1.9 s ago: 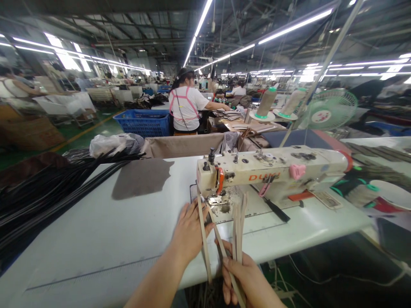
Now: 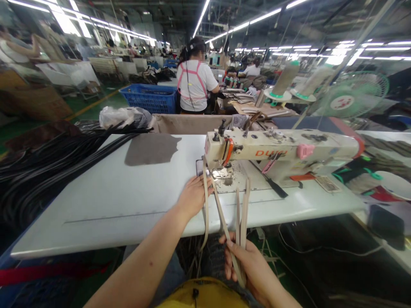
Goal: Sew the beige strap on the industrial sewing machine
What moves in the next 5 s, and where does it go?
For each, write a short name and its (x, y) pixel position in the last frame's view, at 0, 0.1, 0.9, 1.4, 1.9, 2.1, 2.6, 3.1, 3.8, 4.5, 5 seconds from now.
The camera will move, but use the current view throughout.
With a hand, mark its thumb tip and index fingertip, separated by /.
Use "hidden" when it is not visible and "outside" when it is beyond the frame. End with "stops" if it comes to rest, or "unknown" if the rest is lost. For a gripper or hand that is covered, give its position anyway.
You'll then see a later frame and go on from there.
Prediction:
bunch of beige straps: (238, 238) (239, 238) (244, 256) (243, 252) (239, 230) (237, 225) (234, 222) (234, 221) (235, 223) (236, 227) (235, 230)
right hand: (226, 237)/(222, 241) (226, 240)/(223, 243) (230, 256)/(226, 257) (230, 253)/(227, 255) (228, 231)/(221, 235) (227, 225)/(219, 229) (228, 223)/(219, 229) (228, 222)/(219, 228) (226, 221)/(219, 228) (226, 227)/(219, 232) (227, 231)/(219, 235)

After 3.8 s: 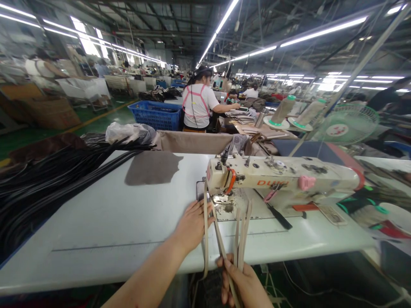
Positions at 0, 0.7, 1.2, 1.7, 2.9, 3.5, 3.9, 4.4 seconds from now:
bunch of beige straps: (236, 258) (237, 264) (236, 267) (236, 270) (243, 258) (234, 253) (234, 253) (228, 248)
right hand: (226, 256)/(217, 263) (226, 263)/(218, 267) (226, 268)/(218, 271) (225, 273)/(219, 275) (241, 262)/(233, 266) (233, 257)/(225, 253) (231, 256)/(225, 254) (224, 250)/(220, 246)

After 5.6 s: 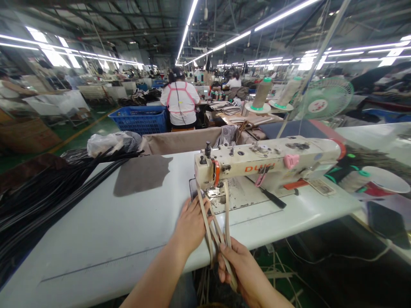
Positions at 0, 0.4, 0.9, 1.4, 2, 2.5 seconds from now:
bunch of beige straps: (223, 238) (223, 236) (224, 235) (227, 242) (229, 246) (229, 247)
right hand: (219, 240)/(215, 242) (218, 237)/(215, 239) (220, 235)/(217, 240) (227, 248)/(219, 254) (228, 255)/(223, 261) (229, 254)/(222, 260)

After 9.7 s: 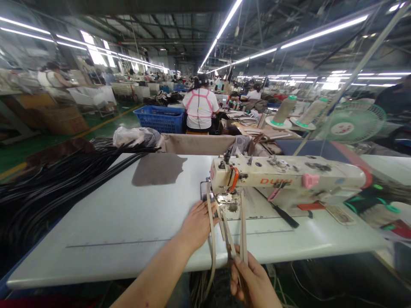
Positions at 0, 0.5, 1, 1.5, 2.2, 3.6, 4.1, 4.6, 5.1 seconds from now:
bunch of beige straps: (239, 246) (236, 238) (234, 236) (229, 231) (232, 237) (234, 252) stops
right hand: (235, 253)/(229, 247) (230, 240)/(228, 233) (227, 235)/(226, 229) (223, 229)/(223, 224) (226, 235)/(224, 237) (232, 258)/(225, 261) (233, 259)/(225, 262) stops

